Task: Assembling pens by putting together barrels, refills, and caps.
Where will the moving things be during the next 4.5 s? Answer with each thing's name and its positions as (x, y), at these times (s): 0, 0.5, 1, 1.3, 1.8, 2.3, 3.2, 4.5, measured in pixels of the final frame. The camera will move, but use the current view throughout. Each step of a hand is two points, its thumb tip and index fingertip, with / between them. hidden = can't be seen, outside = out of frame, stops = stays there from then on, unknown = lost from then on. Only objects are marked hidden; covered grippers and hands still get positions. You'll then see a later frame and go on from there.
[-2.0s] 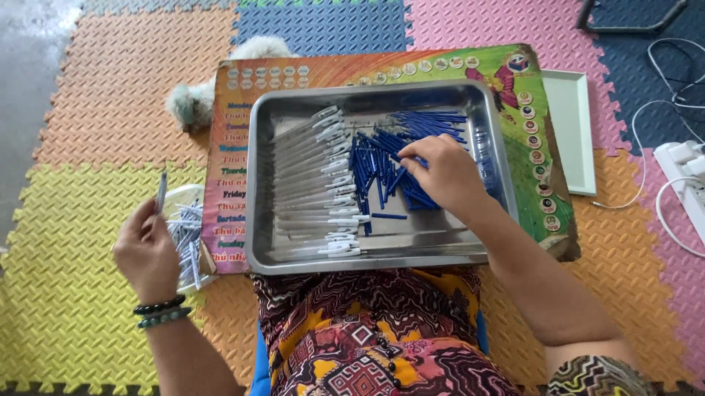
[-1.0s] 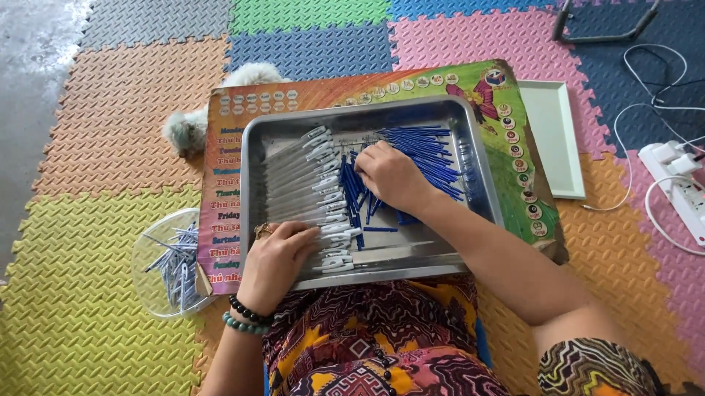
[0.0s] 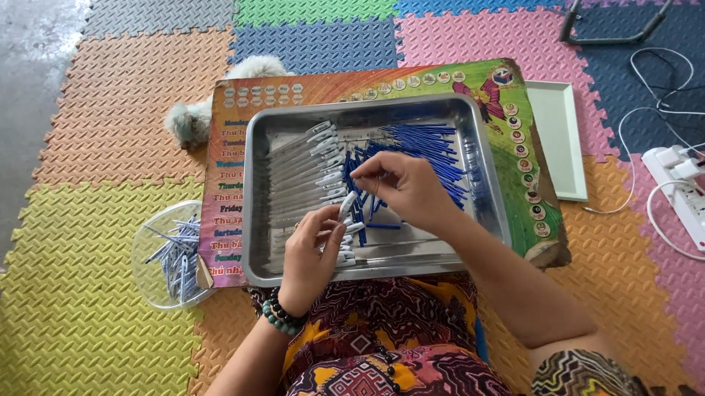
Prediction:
right hand: (359, 185)/(356, 179) (357, 189)/(360, 179) (355, 192)/(356, 185) (366, 182)/(358, 176) (431, 175)/(431, 175) (428, 158)/(427, 154) (411, 156)/(413, 151) (415, 149)/(415, 148)

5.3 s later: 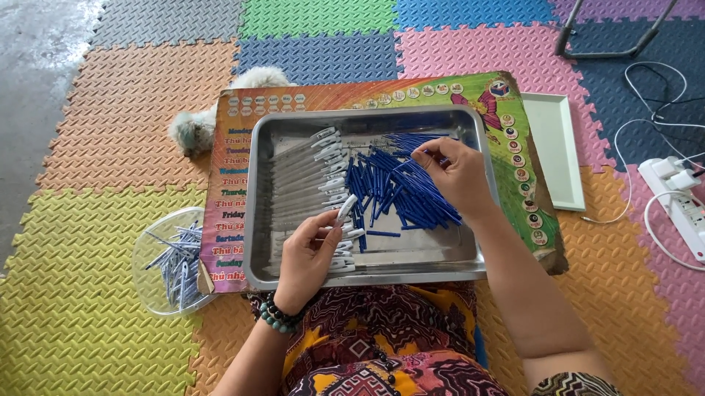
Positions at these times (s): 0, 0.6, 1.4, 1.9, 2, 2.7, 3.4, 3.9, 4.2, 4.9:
thin blue ink refill: (410, 161) (410, 161) (409, 160) (407, 160) (399, 154) (383, 177) hidden hidden hidden hidden
short blue pen plunger: (383, 233) (383, 233) (383, 233) (383, 233) (383, 233) (383, 233) (379, 234) (379, 192) (376, 186) (372, 196)
right hand: (416, 156)/(416, 156) (415, 156)/(417, 156) (416, 156)/(416, 155) (416, 155)/(414, 153) (421, 144)/(419, 142) (412, 149)/(405, 140) (380, 235)/(384, 230) (387, 182)/(388, 157) (382, 185)/(384, 164) (380, 189)/(379, 183)

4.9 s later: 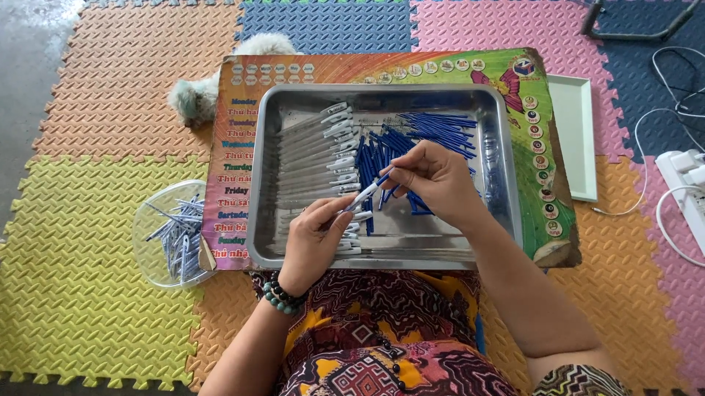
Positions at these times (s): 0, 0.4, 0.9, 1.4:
right hand: (393, 171)/(392, 165) (391, 175)/(386, 174) (383, 182)/(379, 186) (386, 193)/(380, 187)

